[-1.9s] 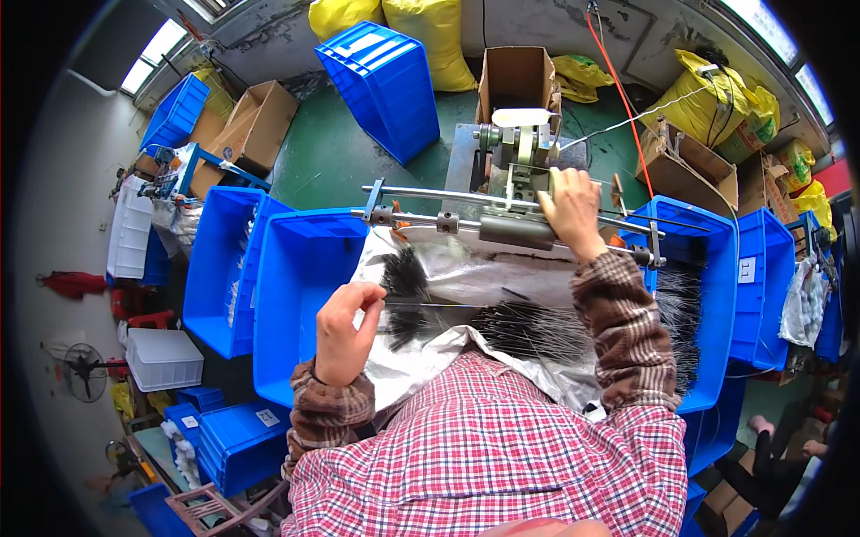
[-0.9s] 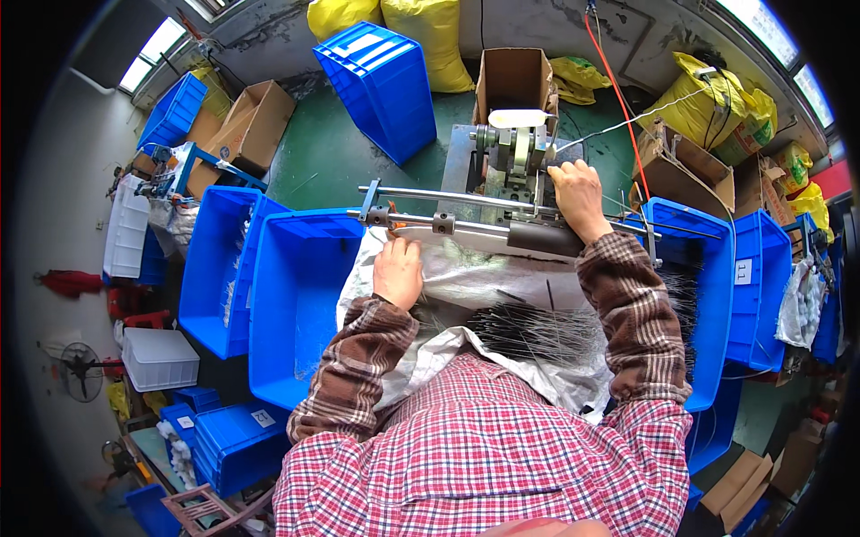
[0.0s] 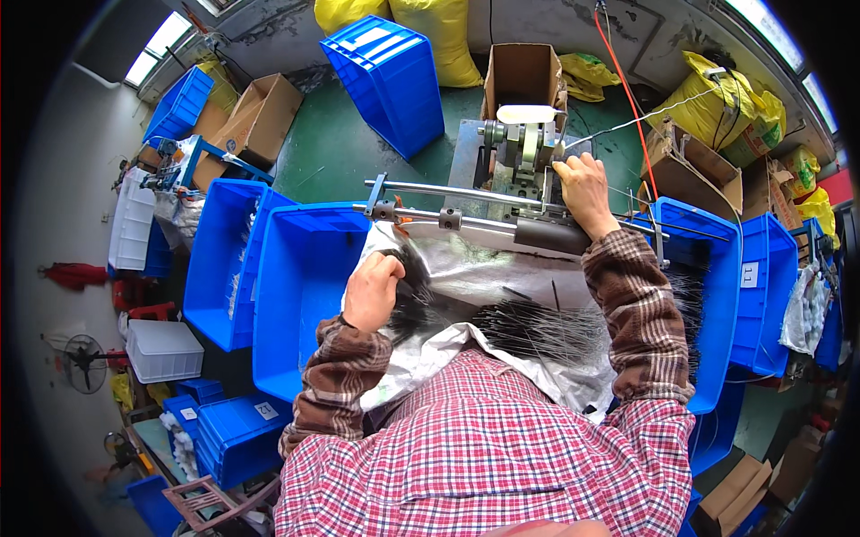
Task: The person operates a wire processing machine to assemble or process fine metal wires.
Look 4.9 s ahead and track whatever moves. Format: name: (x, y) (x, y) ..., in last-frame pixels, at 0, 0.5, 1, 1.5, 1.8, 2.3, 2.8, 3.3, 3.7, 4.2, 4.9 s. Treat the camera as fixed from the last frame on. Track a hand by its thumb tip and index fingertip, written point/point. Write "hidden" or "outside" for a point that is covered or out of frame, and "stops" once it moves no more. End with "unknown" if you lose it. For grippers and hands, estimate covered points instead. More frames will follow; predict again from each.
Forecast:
sliding machine carriage with gray cylinder: (551, 236) (551, 236) (524, 229) (552, 236) (552, 236) (552, 236) (552, 236) (546, 234) (525, 231) (547, 236) (547, 236)
thin wire brush with black bristles: hidden (409, 302) (448, 300) (494, 301) (519, 295) hidden hidden hidden hidden hidden hidden
thin wire brush with black bristles: hidden hidden hidden hidden hidden hidden hidden (398, 296) (409, 301) (512, 279) hidden
left hand: (392, 275)/(396, 274) (362, 296)/(364, 291) (395, 290)/(393, 285) (443, 281)/(445, 276) (481, 279)/(485, 273) (406, 286)/(405, 266) (392, 289)/(392, 283) (359, 296)/(360, 293) (343, 307)/(342, 301) (477, 272)/(472, 262) (392, 298)/(391, 290)
right hand: (560, 173)/(553, 167) (562, 176)/(555, 165) (543, 192)/(561, 179) (588, 176)/(588, 173) (593, 251)/(586, 236) (564, 174)/(559, 174) (561, 173)/(553, 166) (561, 195)/(579, 178) (548, 193)/(561, 176) (571, 269)/(565, 243) (564, 175)/(554, 166)

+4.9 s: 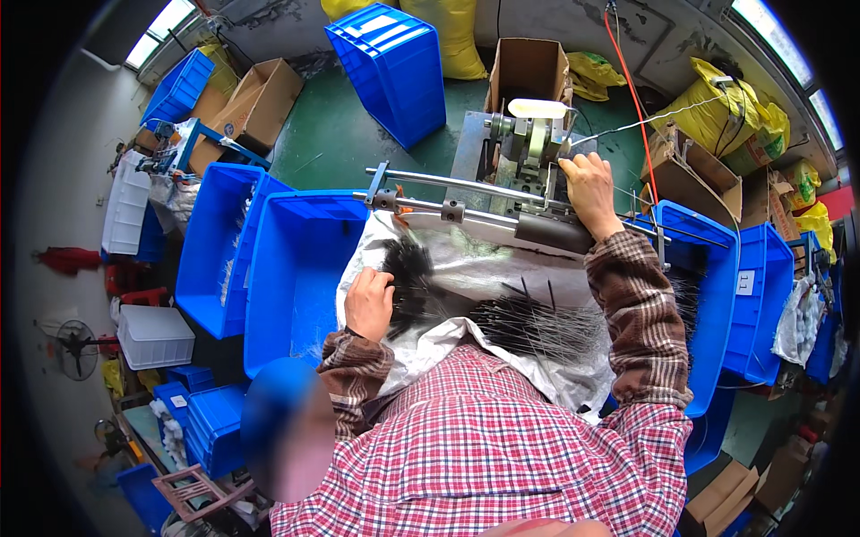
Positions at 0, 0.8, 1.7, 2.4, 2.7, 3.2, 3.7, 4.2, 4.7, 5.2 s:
sliding machine carriage with gray cylinder: (551, 232) (521, 222) hidden hidden (556, 232) (556, 232) (556, 232) (558, 231) (518, 220) (558, 232)
thin wire brush with black bristles: hidden hidden hidden hidden hidden hidden hidden (398, 291) (456, 273) (506, 280)
left hand: (389, 289)/(389, 280) (361, 288)/(359, 283) (461, 240)/(459, 233) (498, 261)/(491, 250) (438, 286)/(439, 275) (416, 283)/(422, 268) (390, 294)/(393, 292) (361, 296)/(358, 290) (396, 269)/(391, 262) (452, 263)/(449, 254)
right hand: (569, 172)/(559, 163) (547, 186)/(564, 169) (541, 143)/(540, 135) (583, 184)/(581, 171) (599, 185)/(596, 176) (588, 175)/(580, 164) (573, 171)/(565, 162) (577, 177)/(574, 162) (543, 186)/(559, 167) (599, 176)/(599, 171)

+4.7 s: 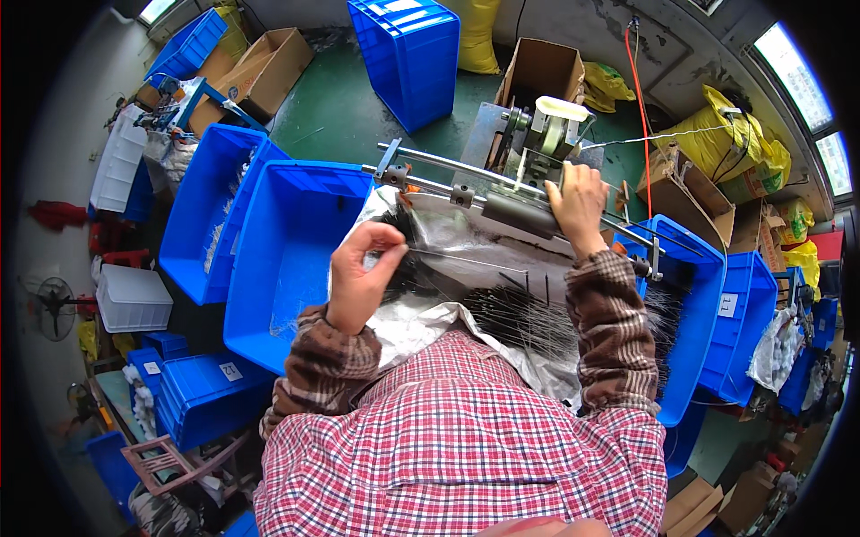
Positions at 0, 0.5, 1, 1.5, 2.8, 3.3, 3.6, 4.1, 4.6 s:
sliding machine carriage with gray cylinder: (520, 215) (555, 231) (552, 227) (552, 227) (552, 227) (552, 227) (552, 229) (510, 212) (551, 228)
thin wire brush with black bristles: (460, 258) (509, 270) (521, 240) hidden hidden hidden hidden hidden hidden
thin wire brush with black bristles: hidden hidden hidden hidden (393, 274) (391, 265) (396, 265) (470, 272) (515, 278)
left hand: (399, 248)/(395, 240) (457, 248)/(454, 238) (502, 236)/(500, 220) (377, 278)/(374, 266) (358, 270)/(360, 265) (337, 269)/(334, 266) (342, 266)/(338, 264) (414, 255)/(411, 245) (468, 251)/(466, 241)
right hand: (547, 185)/(564, 169) (602, 183)/(602, 179) (540, 232)/(537, 218) (573, 172)/(567, 165) (571, 174)/(564, 163) (571, 173)/(564, 160) (576, 193)/(593, 172) (540, 181)/(555, 169) (611, 210)/(610, 207)

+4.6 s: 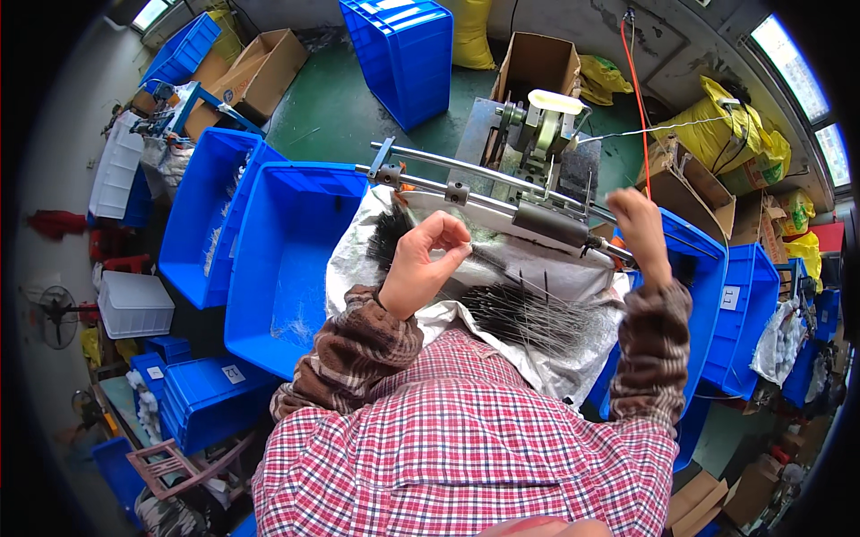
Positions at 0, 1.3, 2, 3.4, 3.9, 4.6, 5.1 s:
sliding machine carriage with gray cylinder: (550, 226) (550, 226) (550, 226) (507, 206) (549, 224) stops
thin wire brush with black bristles: hidden hidden hidden (413, 268) (495, 282) hidden hidden
left hand: (464, 249)/(462, 239) (378, 303)/(374, 294) (382, 297)/(382, 285) (368, 271)/(372, 256) (454, 263)/(460, 242) (389, 255)/(387, 238) (370, 261)/(368, 251)
right hand: (610, 204)/(609, 201) (566, 165)/(561, 155) (570, 167)/(563, 157) (539, 175)/(553, 157) (612, 199)/(611, 194) (563, 163)/(561, 158) (560, 160)/(555, 155)

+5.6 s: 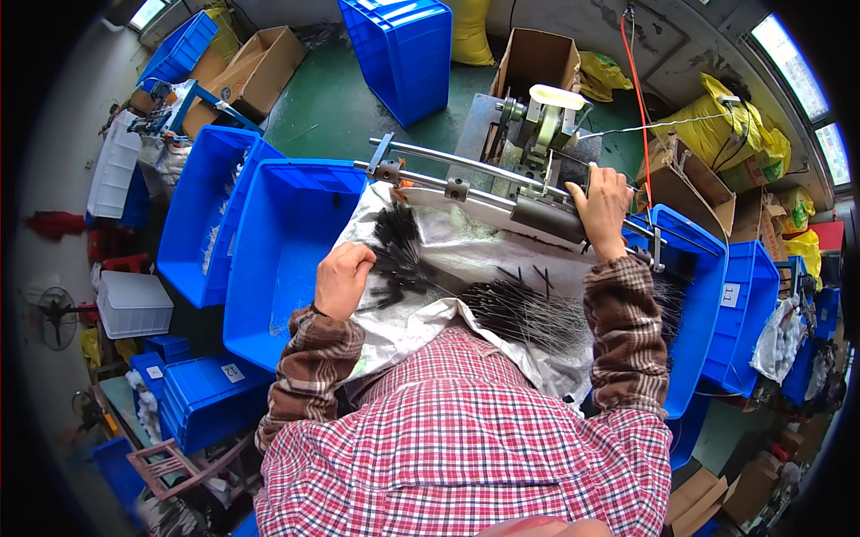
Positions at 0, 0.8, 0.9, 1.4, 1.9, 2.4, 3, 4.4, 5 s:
sliding machine carriage with gray cylinder: (547, 219) (554, 221) (554, 221) (554, 221) (554, 221) (553, 221) (530, 214) (553, 221) (553, 221)
thin wire brush with black bristles: (411, 275) (441, 303) (476, 302) hidden hidden hidden hidden hidden hidden
thin wire brush with black bristles: hidden hidden hidden hidden (383, 273) (377, 271) (457, 277) hidden hidden
left hand: (367, 261)/(367, 261) (386, 296)/(389, 286) (435, 289)/(438, 279) (410, 253)/(410, 233) (365, 277)/(358, 258) (336, 271)/(332, 264) (406, 262)/(401, 256) (394, 265)/(393, 255) (379, 278)/(376, 271)
right hand: (568, 186)/(590, 166) (614, 188)/(616, 189) (612, 233)/(608, 225) (567, 168)/(565, 164) (567, 160)/(563, 154) (573, 177)/(583, 157) (557, 181)/(573, 164) (565, 157)/(562, 149) (569, 160)/(564, 149)

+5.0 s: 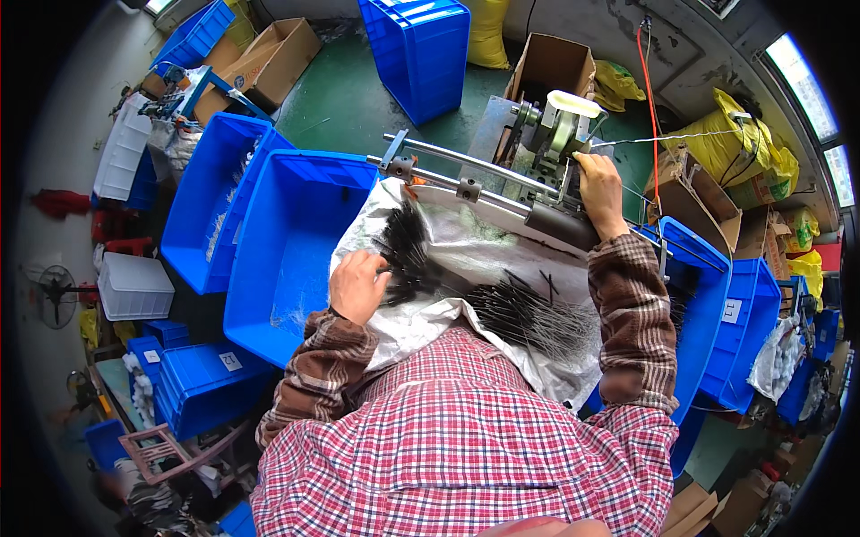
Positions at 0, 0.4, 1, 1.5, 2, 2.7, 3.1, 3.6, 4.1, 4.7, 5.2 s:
sliding machine carriage with gray cylinder: (560, 226) (555, 225) (559, 226) (559, 224) (559, 224) (559, 224) (558, 224) (531, 213) (559, 224) stops
thin wire brush with black bristles: hidden hidden (411, 261) (522, 255) hidden hidden hidden hidden hidden hidden hidden
thin wire brush with black bristles: hidden hidden hidden hidden hidden (389, 302) (387, 292) (407, 291) (497, 284) hidden hidden
left hand: (383, 275)/(381, 267) (376, 270)/(374, 267) (348, 250)/(347, 243) (505, 253)/(506, 240) (385, 297)/(384, 284) (373, 309)/(372, 301) (353, 295)/(353, 290) (351, 284)/(353, 278) (459, 274)/(461, 268) (416, 287)/(415, 276) (410, 285)/(410, 283)
right hand: (579, 167)/(574, 155) (578, 192)/(600, 175) (605, 178)/(607, 172) (521, 264)/(521, 256) (575, 166)/(573, 163) (576, 166)/(571, 157) (583, 195)/(603, 176) (559, 185)/(577, 167) (617, 248)/(613, 238) (578, 168)/(576, 161) (574, 167)/(571, 159)

